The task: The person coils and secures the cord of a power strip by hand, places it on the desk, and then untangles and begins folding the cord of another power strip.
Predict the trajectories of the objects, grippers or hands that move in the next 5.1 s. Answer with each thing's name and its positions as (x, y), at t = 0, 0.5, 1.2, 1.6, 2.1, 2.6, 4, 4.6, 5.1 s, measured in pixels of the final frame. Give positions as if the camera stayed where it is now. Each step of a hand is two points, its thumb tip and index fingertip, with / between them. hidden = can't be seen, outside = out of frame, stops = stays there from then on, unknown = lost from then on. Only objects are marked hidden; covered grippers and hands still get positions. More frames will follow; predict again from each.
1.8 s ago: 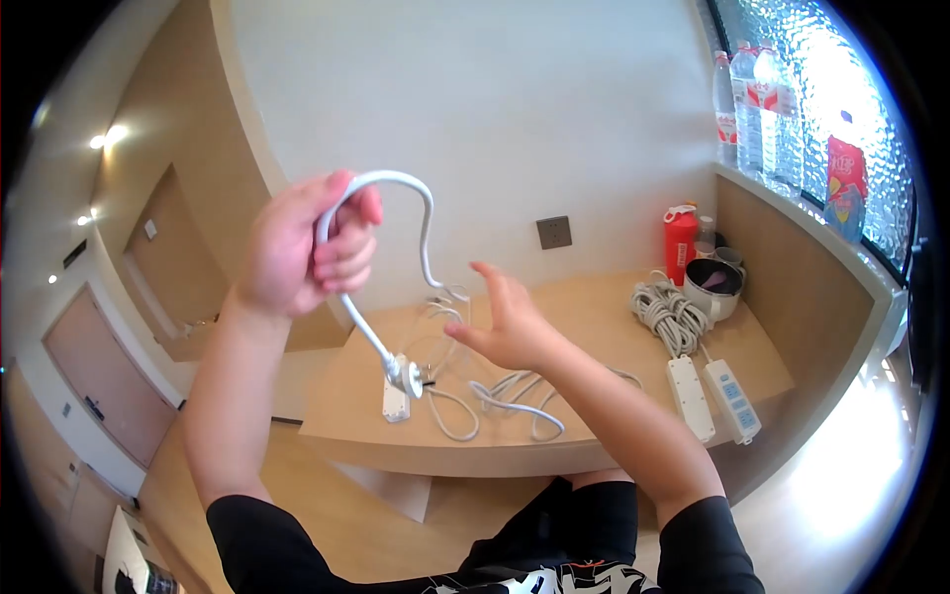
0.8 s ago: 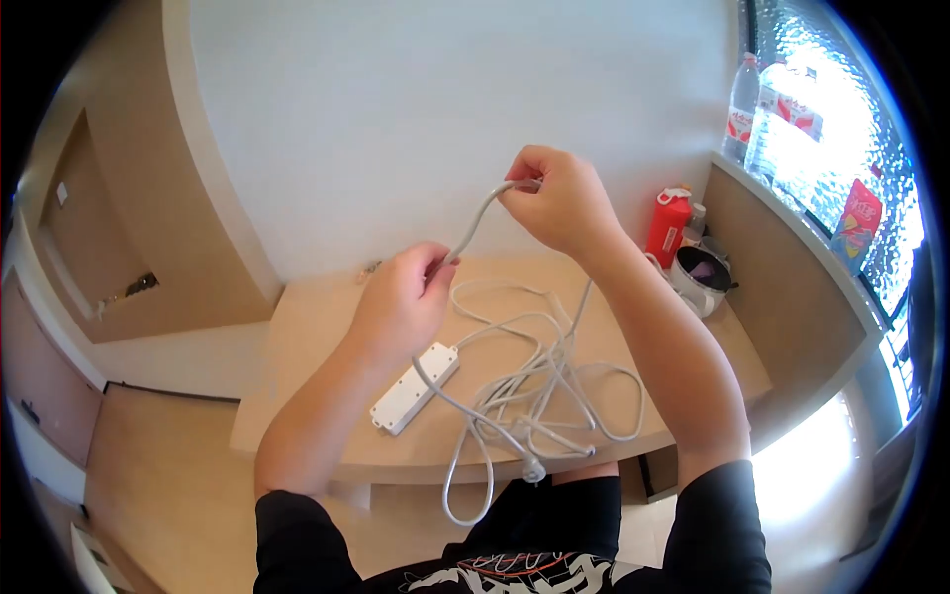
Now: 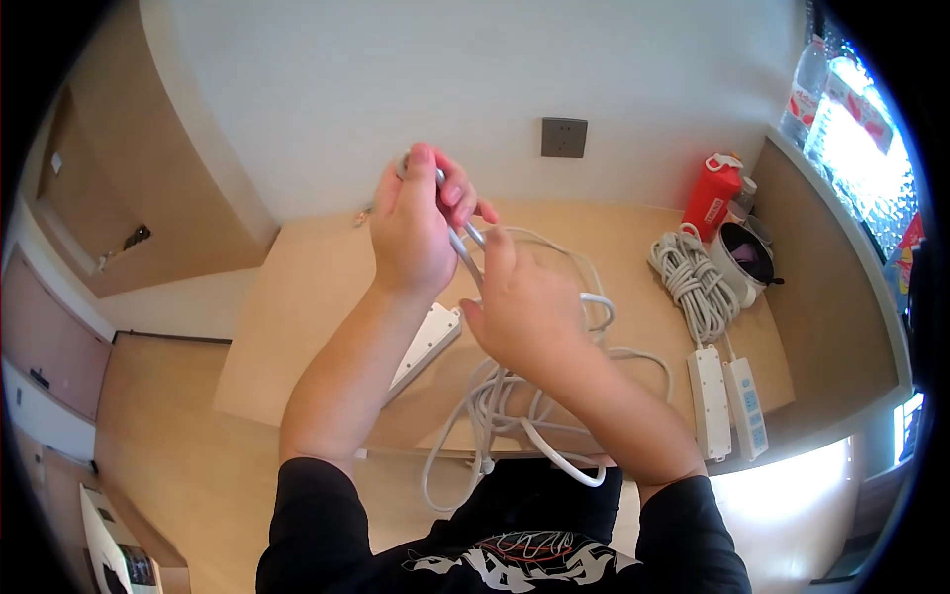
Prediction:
white power strip with long grey cord: (423, 347) (395, 363) (400, 343) (404, 340) (412, 341) (440, 324) (400, 323) (495, 344) (337, 427)
left hand: (416, 142)/(451, 167) (294, 200)/(350, 221) (346, 260)/(376, 221) (347, 274)/(365, 243) (335, 275)/(367, 261) (425, 290)/(442, 321) (458, 315)/(466, 342) (432, 303)/(425, 343) unknown
right hand: (476, 300)/(497, 268) (433, 327)/(452, 326) (458, 341)/(477, 340) (455, 342)/(474, 340) (458, 347)/(477, 347) (456, 349)/(460, 333) (476, 336)/(485, 305) (551, 314)/(552, 317) (478, 205)/(449, 231)

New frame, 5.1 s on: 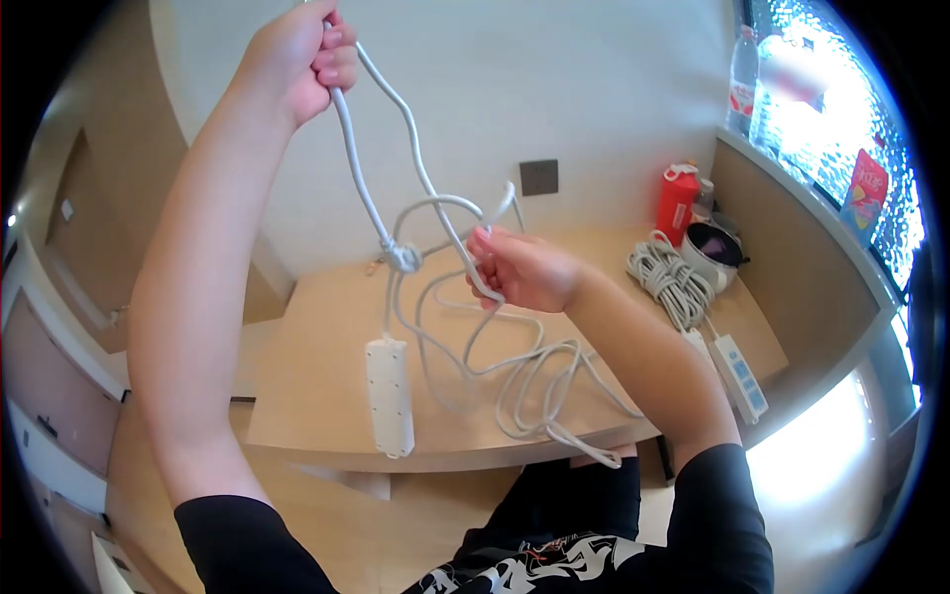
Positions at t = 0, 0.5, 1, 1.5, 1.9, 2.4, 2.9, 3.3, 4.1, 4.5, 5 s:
white power strip with long grey cord: (389, 396) (472, 294) (470, 318) (476, 395) (467, 409) (467, 405) (469, 397) (475, 395) (500, 376) (451, 368) (481, 379)
left hand: outside/(326, 18) (260, 67)/(244, 92) (113, 140)/(113, 149) (112, 117)/(111, 133) (280, 57)/(278, 103) (402, 330)/(344, 319) (400, 343)/(381, 345) (422, 324)/(419, 331) (479, 400)/(497, 424) (469, 366)/(477, 382) (462, 378)/(454, 363)
right hand: (479, 229)/(459, 251) (488, 106)/(504, 113) (623, 86)/(620, 59) (594, 209)/(605, 175) (376, 217)/(410, 124) (506, 311)/(502, 159) (533, 326)/(549, 316) (516, 330)/(555, 311) (516, 391)/(501, 313) (477, 379)/(471, 371) (462, 452)/(453, 393)

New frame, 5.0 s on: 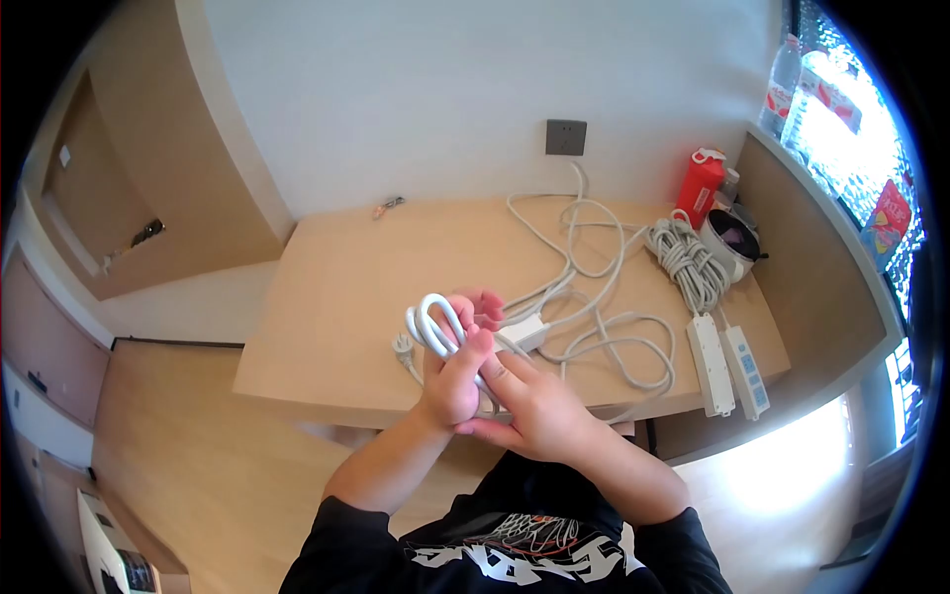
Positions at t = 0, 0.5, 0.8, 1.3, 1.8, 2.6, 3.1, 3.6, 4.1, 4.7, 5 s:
white power strip with long grey cord: (505, 336) (500, 351) (508, 342) (515, 340) (521, 341) (522, 343) (525, 342) (510, 346) (517, 339) (523, 332) (513, 340)
left hand: (486, 332)/(477, 315) (479, 355)/(469, 357) (460, 343)/(487, 308) (496, 351)/(510, 309) (507, 360)/(503, 348) (483, 379)/(498, 347) (500, 347)/(516, 310) (497, 380)/(492, 397) (472, 390)/(490, 366) (442, 334)/(502, 336) (484, 342)/(480, 376)
right hand: (473, 415)/(470, 348) (490, 418)/(493, 393) (499, 444)/(498, 418) (485, 439)/(494, 410) (480, 432)/(494, 404) (482, 434)/(485, 410) (474, 423)/(483, 414) (485, 442)/(490, 437) (501, 440)/(496, 431) (502, 430)/(503, 428) (488, 425)/(497, 406)

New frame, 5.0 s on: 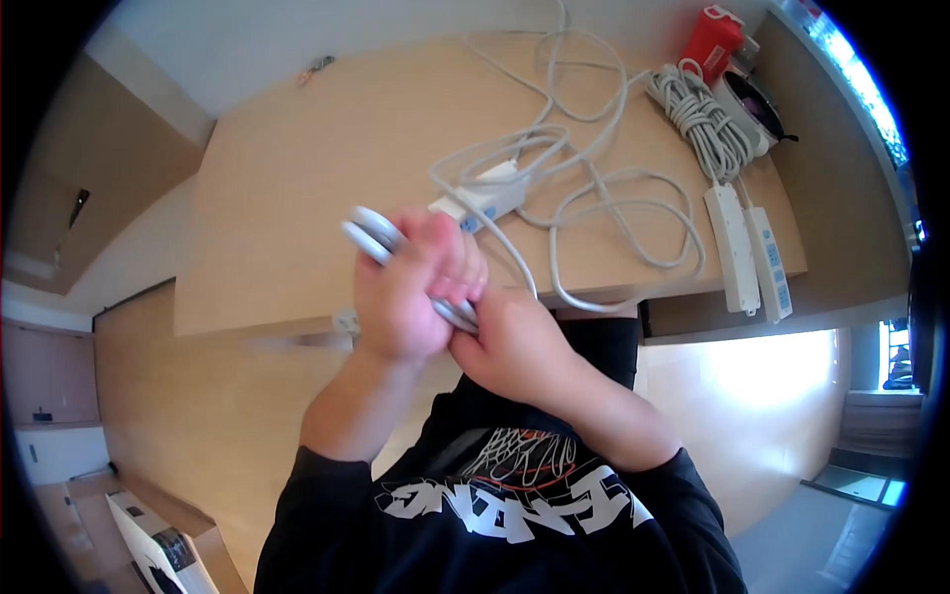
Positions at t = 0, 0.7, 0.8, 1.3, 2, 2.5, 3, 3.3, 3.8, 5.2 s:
white power strip with long grey cord: (475, 202) (463, 220) (461, 218) (464, 211) (461, 216) (446, 229) (436, 243) (401, 260) (388, 172) (362, 195)
left hand: (420, 212)/(422, 268) (316, 184)/(333, 256) (332, 185)/(341, 257) (365, 184)/(371, 248) (411, 268)/(409, 250) (399, 266)/(417, 271) (425, 286)/(438, 290) (417, 301)/(430, 321) (364, 259)/(374, 293) (384, 350)/(489, 410)
right hand: (452, 331)/(463, 300) (479, 363)/(495, 360) (483, 381)/(496, 366) (463, 364)/(445, 347) (451, 335)/(468, 312) (462, 347)/(462, 299) (462, 293)/(444, 290) (425, 222)/(385, 243) (476, 217)/(451, 191) (401, 300)/(395, 248)

